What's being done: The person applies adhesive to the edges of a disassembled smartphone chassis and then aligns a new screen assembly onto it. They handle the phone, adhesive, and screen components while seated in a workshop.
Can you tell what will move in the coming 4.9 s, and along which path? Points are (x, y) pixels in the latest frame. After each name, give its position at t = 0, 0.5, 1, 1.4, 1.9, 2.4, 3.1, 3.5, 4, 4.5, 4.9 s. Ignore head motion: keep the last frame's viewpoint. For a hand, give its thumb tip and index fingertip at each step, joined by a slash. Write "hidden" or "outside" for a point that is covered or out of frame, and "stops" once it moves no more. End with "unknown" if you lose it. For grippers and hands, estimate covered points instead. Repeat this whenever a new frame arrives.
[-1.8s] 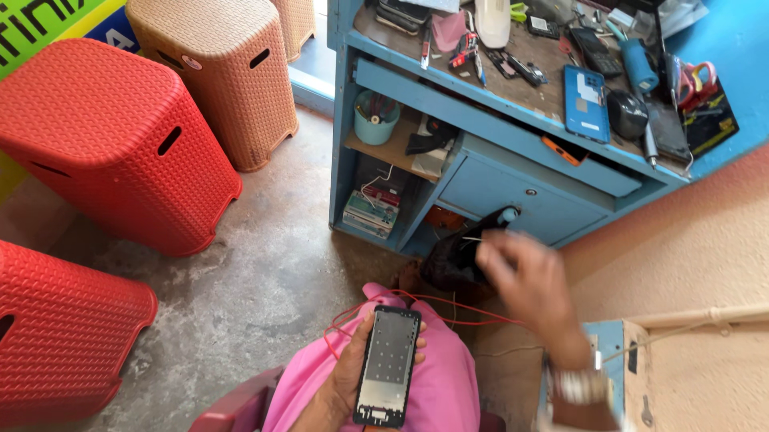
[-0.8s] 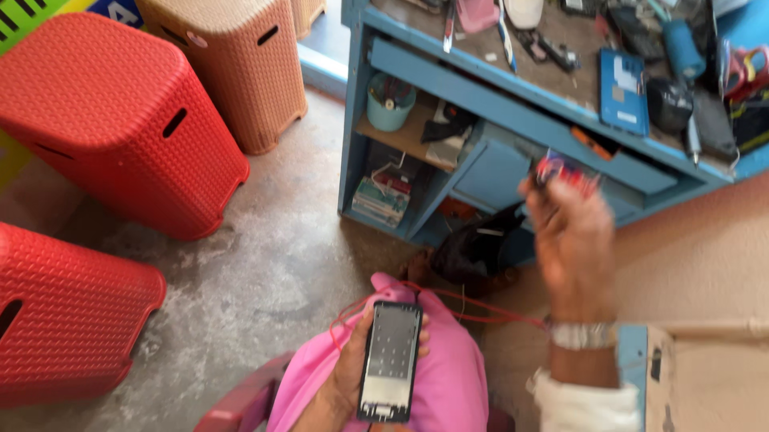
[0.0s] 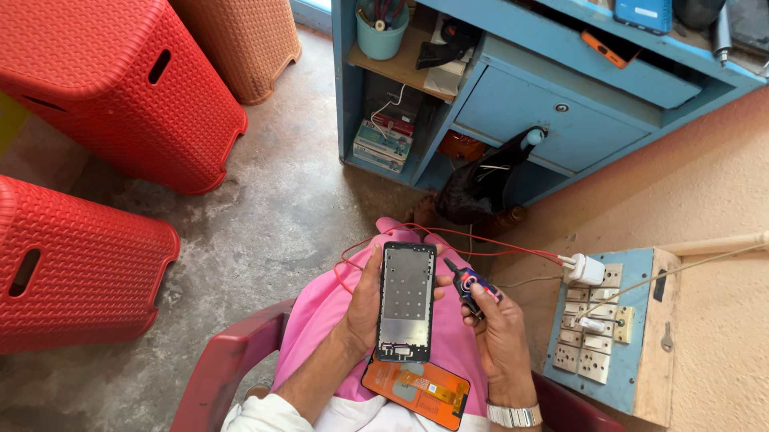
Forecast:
black phone chassis: (406, 302) (394, 291) (417, 308) (421, 309) (423, 310) (423, 310) (423, 310) (423, 310) (424, 310) (424, 309) (416, 324)
red and blue adhesive tube: (473, 288) (473, 287) (472, 283) (466, 284) (464, 284) (459, 285) (457, 285) (457, 285) (460, 285) (474, 288) (494, 258)
left hand: (377, 243)/(437, 252) (360, 237)/(423, 241) (382, 252)/(441, 259) (388, 255)/(445, 256) (391, 258)/(444, 259) (392, 258)/(444, 259) (391, 259)/(443, 259) (391, 259)/(443, 260) (391, 260)/(442, 261) (393, 256)/(448, 260) (389, 267)/(456, 284)
right hand: (477, 288)/(469, 288) (476, 284)/(469, 283) (466, 283)/(467, 275) (460, 283)/(464, 277) (458, 282)/(465, 277) (452, 284)/(461, 277) (451, 284)/(459, 280) (451, 283)/(458, 280) (454, 283)/(460, 279) (465, 284)/(467, 283) (499, 262)/(488, 258)

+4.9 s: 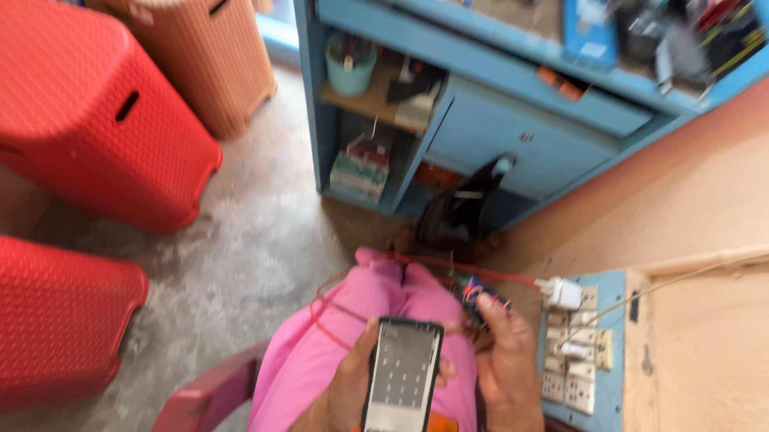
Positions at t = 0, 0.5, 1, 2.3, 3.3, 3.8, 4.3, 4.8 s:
black phone chassis: (401, 378) (379, 379) (375, 396) (409, 334) (365, 306) (389, 340) (395, 345) (399, 345)
red and blue adhesive tube: (483, 300) (457, 341) (454, 355) hidden hidden (578, 196) (564, 35) (568, 54)
left hand: (372, 316)/(443, 331) (324, 304)/(418, 300) (317, 314)/(418, 310) (348, 306)/(356, 304) (304, 328)/(337, 330) (351, 299)/(390, 302) (359, 298)/(399, 304) (358, 299)/(403, 304)
right hand: (488, 305)/(477, 300) (461, 352)/(457, 324) (457, 362)/(454, 333) (408, 289)/(411, 274) (368, 270)/(379, 270) (517, 212)/(503, 202) (569, 32)/(585, 41) (580, 27)/(611, 38)

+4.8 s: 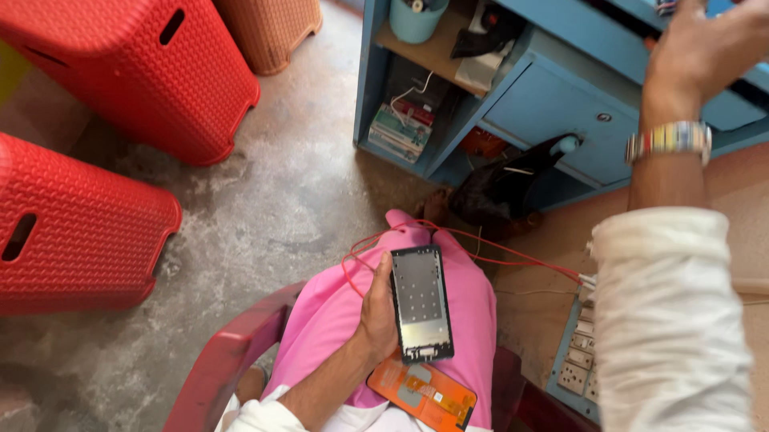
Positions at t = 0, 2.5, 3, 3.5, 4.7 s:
black phone chassis: (422, 304) (413, 323) stops
old screen with gray metal back: hidden outside outside outside (236, 381)
left hand: (385, 254)/(430, 264) outside outside outside/(18, 288) (224, 319)/(224, 302)

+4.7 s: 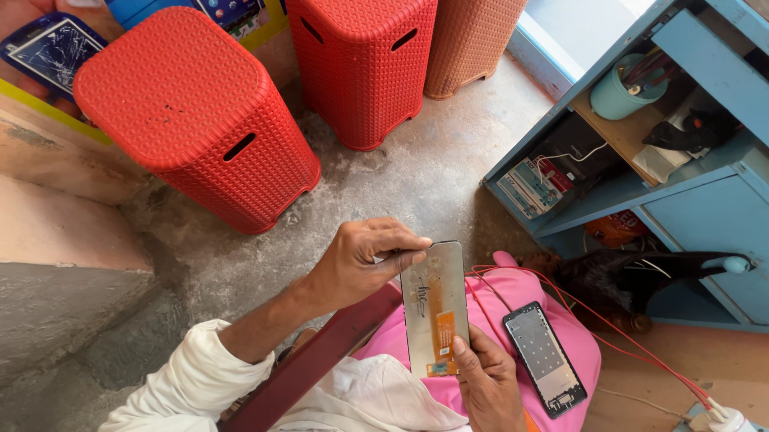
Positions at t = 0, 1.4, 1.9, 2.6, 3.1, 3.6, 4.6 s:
black phone chassis: (544, 358) (544, 358) (544, 358) (544, 358) (544, 358) (544, 358) (517, 345)
new screen with orange back: (529, 422) (529, 422) (529, 422) (562, 428) outside outside outside
old screen with gray metal back: (435, 308) (213, 105) (204, 82) (259, 123) stops
left hand: (419, 260)/(429, 247) (217, 118)/(215, 111) (200, 87)/(188, 85) (369, 204)/(392, 177) (447, 431)/(514, 367) outside/(554, 385) (473, 326)/(540, 283)
right hand: (460, 344)/(445, 320) (509, 330)/(548, 311) (578, 415)/(606, 418) outside/(538, 431) outside outside outside

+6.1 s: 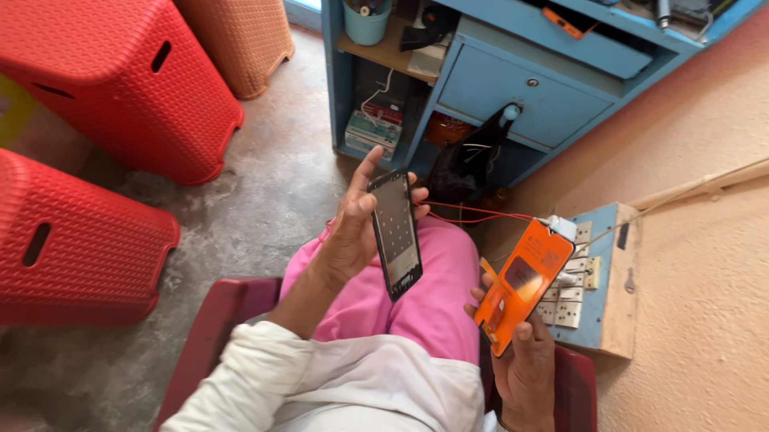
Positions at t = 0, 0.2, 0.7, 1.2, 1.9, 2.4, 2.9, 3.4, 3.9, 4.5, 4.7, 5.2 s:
black phone chassis: (395, 234) (388, 234) (381, 229) (381, 234) (402, 251) (405, 258) (406, 256) (406, 256) (400, 254) (395, 259) (394, 264) (390, 273)
new screen with orange back: (524, 286) (492, 276) (454, 274) (446, 278) (450, 269) (434, 254) (430, 247) (423, 253) (412, 253) (404, 260) (403, 264) (393, 272)
left hand: (371, 196)/(380, 147) (353, 187)/(374, 151) (341, 188)/(364, 145) (338, 197)/(363, 146) (378, 231)/(380, 156) (390, 234)/(379, 169) (393, 232)/(379, 173) (395, 234)/(379, 175) (382, 247)/(382, 174) (372, 263)/(382, 177) (369, 266)/(381, 180) (336, 247)/(384, 183)
right hand: (527, 328)/(503, 281) (487, 318)/(481, 276) (438, 333)/(459, 283) (433, 335)/(459, 283) (439, 314)/(457, 262) (424, 299)/(448, 254) (419, 296)/(448, 249) (412, 301)/(444, 250) (398, 315)/(443, 254) (383, 324)/(423, 259) (379, 329)/(422, 264) (401, 317)/(429, 272)

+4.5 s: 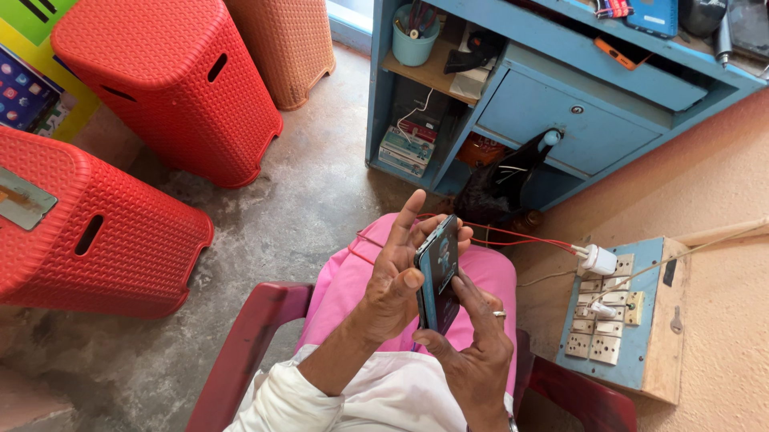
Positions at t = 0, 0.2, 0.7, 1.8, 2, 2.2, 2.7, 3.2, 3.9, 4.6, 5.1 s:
black phone chassis: (433, 274) (431, 278) (428, 287) (411, 267) (414, 271) hidden hidden hidden hidden hidden hidden
new screen with orange back: (440, 275) (438, 279) (427, 286) (409, 268) (412, 272) (417, 276) (427, 294) (442, 293) (439, 292) (439, 292) (432, 305)
left hand: (413, 275)/(422, 193) (410, 278)/(422, 196) (380, 256)/(425, 198) (388, 231)/(404, 219) (392, 235)/(408, 221) (399, 243)/(406, 223) (404, 257)/(409, 249) (412, 267)/(418, 261) (412, 269)/(415, 261) (413, 279)/(413, 259) (423, 306)/(425, 296)
right hand: (413, 337)/(456, 277) (408, 341)/(456, 281) (430, 332)/(461, 290) (442, 326)/(431, 320) (443, 325)/(431, 320) (449, 325)/(437, 320) (467, 334)/(462, 328) (491, 314)/(481, 309) (483, 319)/(478, 300) (479, 307)/(478, 288) (473, 309)/(468, 284)

